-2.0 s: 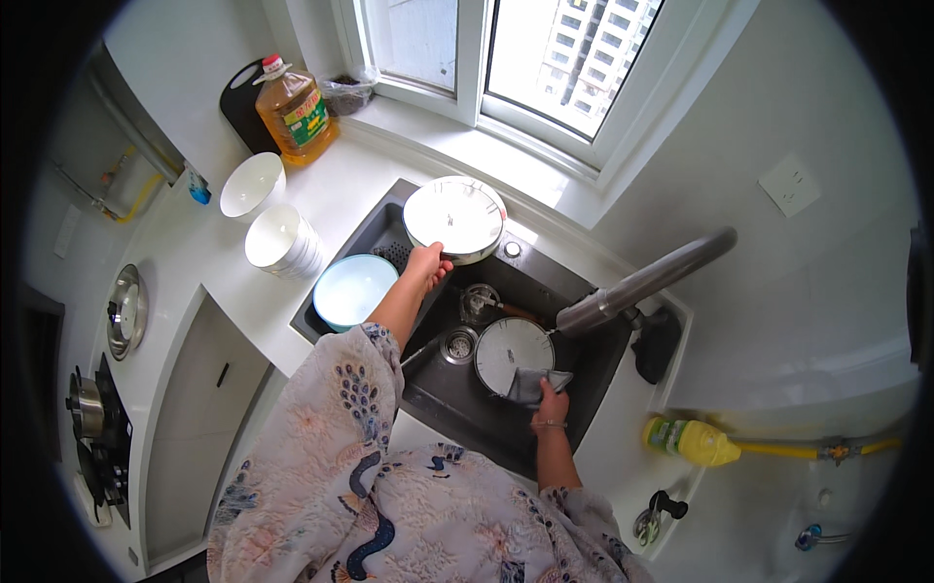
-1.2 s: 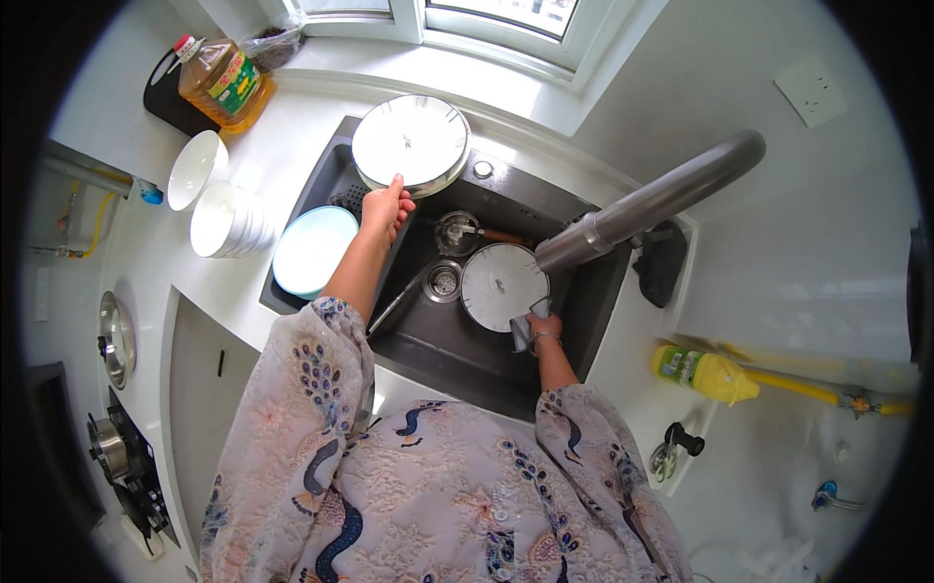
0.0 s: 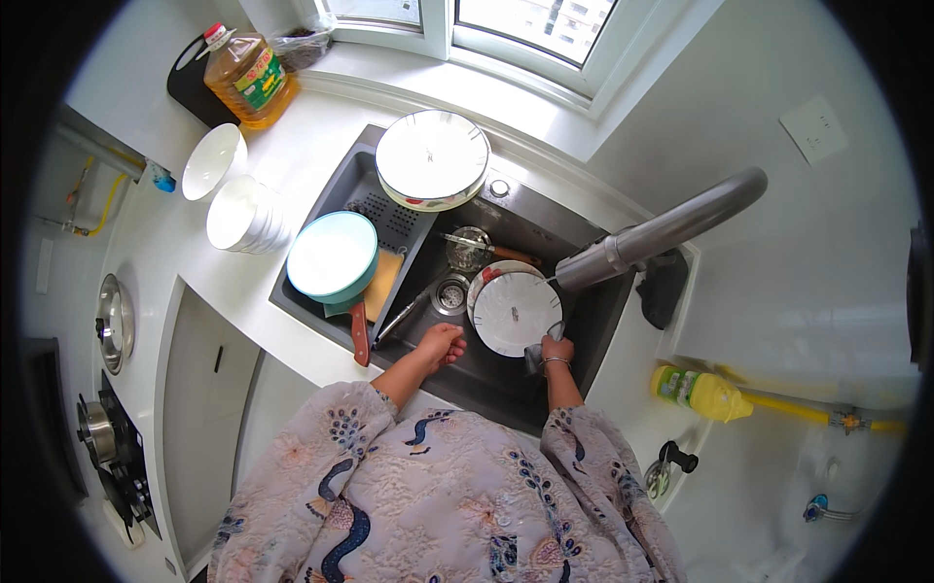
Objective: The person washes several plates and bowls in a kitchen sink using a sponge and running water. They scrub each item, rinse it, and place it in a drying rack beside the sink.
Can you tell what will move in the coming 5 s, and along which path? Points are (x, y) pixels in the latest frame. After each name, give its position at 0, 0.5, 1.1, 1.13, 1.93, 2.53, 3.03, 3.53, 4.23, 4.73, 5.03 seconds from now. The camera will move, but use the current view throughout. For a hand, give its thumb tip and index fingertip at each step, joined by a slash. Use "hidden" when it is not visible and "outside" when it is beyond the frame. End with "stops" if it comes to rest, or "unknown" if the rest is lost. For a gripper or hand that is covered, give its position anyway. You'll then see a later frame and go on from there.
white plate with dark rim marks and blue flowers: (517, 313) (512, 289) (496, 302) (498, 304) (507, 297) (505, 310) (506, 314) (516, 315) (509, 296) (519, 322) (513, 327)
gray dishcloth sponge: (541, 350) (521, 344) (519, 308) (524, 304) (540, 299) (554, 298) (554, 295) (569, 308) (532, 315) (576, 331) (576, 313)
left hand: (461, 329)/(461, 332) (483, 326)/(485, 309) (464, 329)/(469, 316) (464, 333)/(470, 318) (467, 330)/(474, 303) (470, 289)/(474, 281) (474, 289)/(472, 280) (481, 295)/(486, 290) (472, 292)/(475, 286) (485, 291)/(495, 285) (497, 299)/(500, 284)
right hand: (546, 337)/(552, 340) (524, 327)/(524, 328) (518, 324)/(529, 299) (522, 320)/(535, 294) (537, 302)/(538, 293) (552, 304)/(556, 291) (547, 294)/(550, 280) (562, 312)/(569, 300) (527, 325)/(534, 310) (569, 330)/(582, 317) (572, 319)/(581, 301)

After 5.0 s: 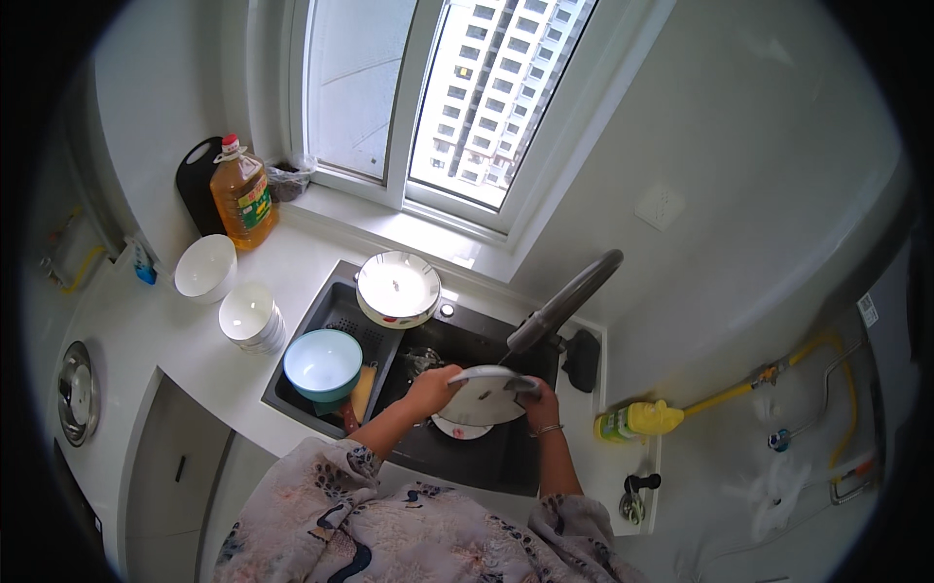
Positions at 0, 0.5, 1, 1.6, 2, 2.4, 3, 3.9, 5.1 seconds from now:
white plate with dark rim marks and blue flowers: (482, 395) (475, 376) (479, 390) (472, 378) (487, 378) (478, 392) (487, 380) (464, 369) (460, 392)
gray dishcloth sponge: (521, 388) (504, 386) (516, 394) (502, 383) (520, 396) (516, 394) (522, 383) (491, 357) (476, 423)
left hand: (463, 384)/(463, 374) (444, 375)/(444, 375) (446, 378)/(447, 377) (438, 365)/(440, 366) (457, 389)/(457, 385) (438, 388)/(437, 369) (441, 377)/(441, 369) (442, 384)/(438, 371) (434, 383)/(438, 388)
right hand: (519, 392)/(523, 379) (502, 389)/(504, 380) (513, 394)/(518, 388) (498, 383)/(498, 374) (515, 393)/(515, 390) (514, 392)/(514, 395) (518, 383)/(517, 382) (487, 392)/(492, 363) (479, 429)/(476, 419)

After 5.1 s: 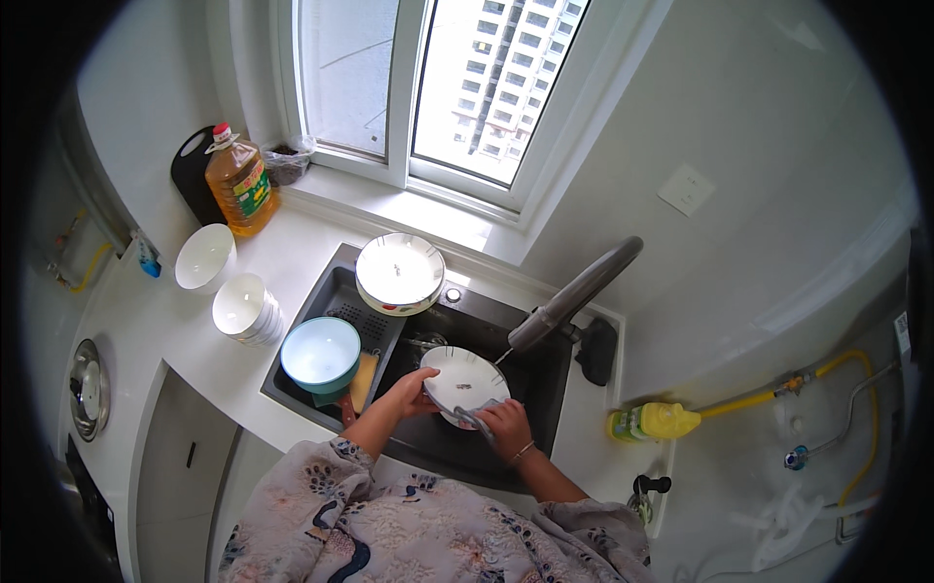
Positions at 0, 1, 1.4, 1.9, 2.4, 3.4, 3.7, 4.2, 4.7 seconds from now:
white plate with dark rim marks and blue flowers: (464, 385) (480, 372) (470, 373) (481, 386) (479, 398) (475, 395) (472, 374) (480, 383) (480, 394)
gray dishcloth sponge: (479, 418) (542, 379) (530, 369) (525, 367) (494, 347) (532, 375) (493, 350) (504, 365) (514, 367)
left hand: (437, 374)/(442, 379) (428, 360)/(444, 355) (432, 367)/(444, 360) (458, 385)/(468, 380) (461, 391)/(470, 385) (439, 371)/(454, 370) (452, 366)/(461, 362) (463, 379)/(470, 375) (458, 389)/(466, 385)
right hand: (482, 425)/(478, 415) (534, 378)/(518, 368) (526, 381)/(518, 376) (506, 369)/(515, 354) (492, 361)/(496, 350) (527, 379)/(511, 379) (489, 376)/(505, 353) (496, 374)/(504, 356) (515, 361)/(508, 358)

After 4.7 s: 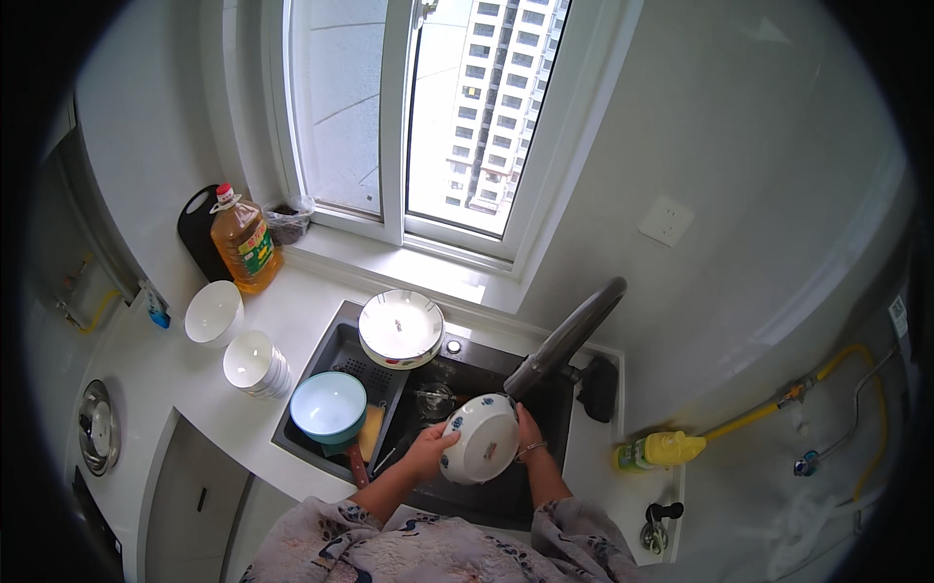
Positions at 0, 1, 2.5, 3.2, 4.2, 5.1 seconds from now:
white plate with dark rim marks and blue flowers: (480, 439) (476, 428) (470, 417) (486, 409) (471, 424) (477, 411)
gray dishcloth sponge: (511, 410) (532, 413) (526, 411) (532, 411) (492, 449) (504, 426)
left hand: (457, 434)/(465, 431) (426, 416)/(451, 416) (428, 410)/(438, 400) (446, 403)/(461, 405) (450, 432)/(451, 423) (448, 437)/(455, 405)
right hand: (513, 405)/(507, 402) (515, 425)/(510, 411) (513, 418)/(516, 404) (517, 418)/(512, 406) (490, 461)/(494, 448) (504, 429)/(504, 418)

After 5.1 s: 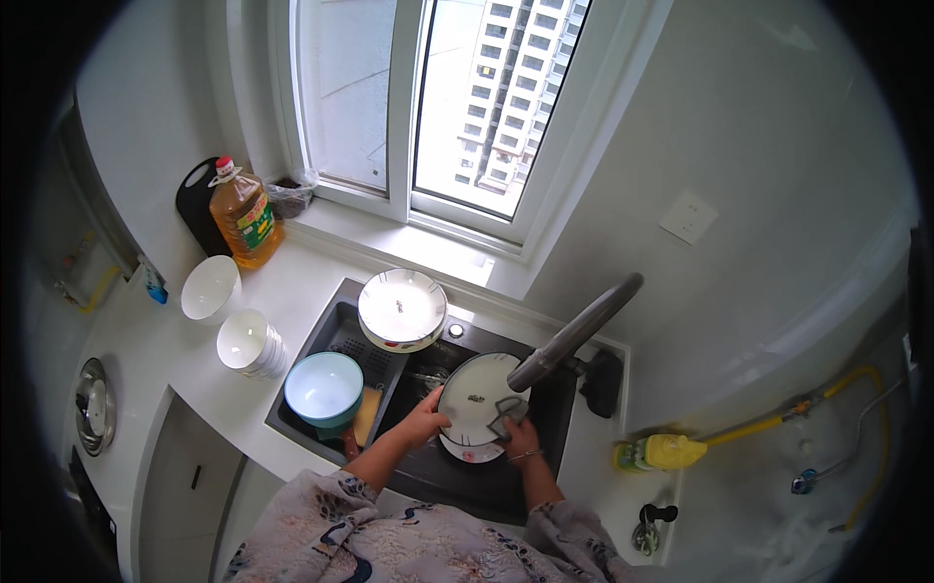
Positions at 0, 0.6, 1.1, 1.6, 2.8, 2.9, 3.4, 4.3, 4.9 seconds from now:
white plate with dark rim marks and blue flowers: (482, 399) (476, 406) (454, 398) (418, 332) (404, 304) stops
white plate with red flowers: (473, 449) (473, 449) (473, 449) (473, 449) (473, 449) (473, 449) (473, 407) (477, 389) (496, 427)
gray dishcloth sponge: (508, 415) (505, 420) (502, 425) (510, 414) (517, 440) (516, 443) (506, 451) (519, 437) (497, 414)
left hand: (449, 425)/(459, 392) (441, 425)/(441, 426) (414, 415)/(414, 409) (405, 374)/(413, 381) (439, 386)/(441, 394) (450, 406)/(451, 411) (449, 436)/(442, 431) (452, 426)/(449, 413) (448, 426)/(443, 402)
right hand: (507, 418)/(509, 407) (505, 421)/(509, 408) (505, 423)/(505, 415) (512, 413)/(512, 405) (518, 438)/(519, 432) (517, 441)/(518, 436) (505, 451)/(510, 444) (522, 439)/(523, 436) (503, 423)/(510, 413)

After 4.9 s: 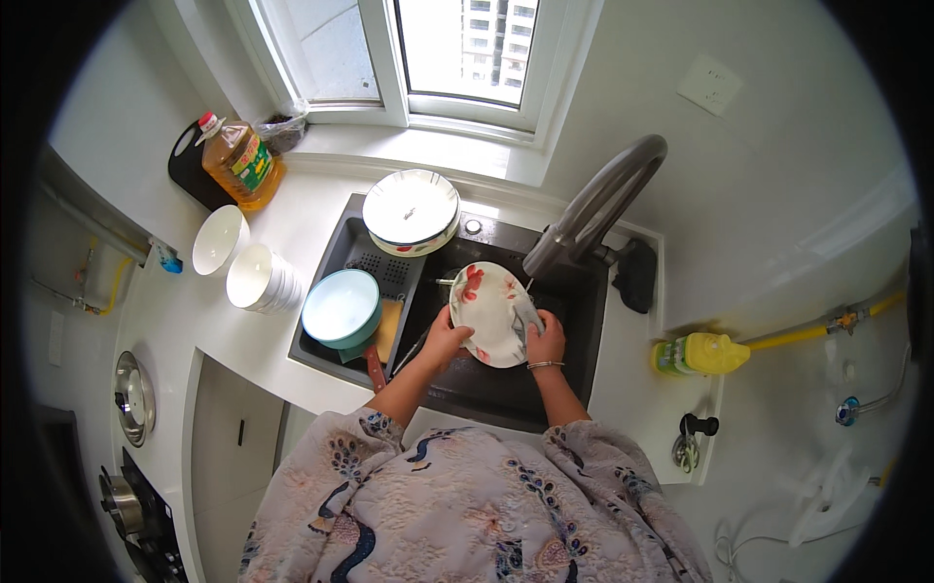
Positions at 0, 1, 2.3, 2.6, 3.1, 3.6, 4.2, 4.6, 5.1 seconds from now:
white plate with red flowers: (492, 313) (505, 318) (507, 343) (512, 340) (490, 294) (496, 305) (502, 294) (496, 296) (495, 319)
gray dishcloth sponge: (525, 315) (501, 347) (520, 289) (505, 273) (533, 321) (542, 296) (539, 306) (539, 310) (537, 292)
left hand: (472, 331)/(466, 306) (481, 311)/(477, 301) (471, 345)/(485, 328) (476, 344)/(489, 324) (467, 333)/(467, 297) (463, 313)/(465, 287) (476, 311)/(469, 270) (465, 319)/(465, 287) (462, 341)/(475, 306)
right hand: (533, 325)/(539, 313) (513, 355)/(509, 344) (526, 300)/(523, 277) (514, 288)/(508, 267) (531, 322)/(537, 312) (536, 298)/(535, 291) (530, 306)/(534, 299) (532, 308)/(536, 300) (529, 297)/(542, 280)

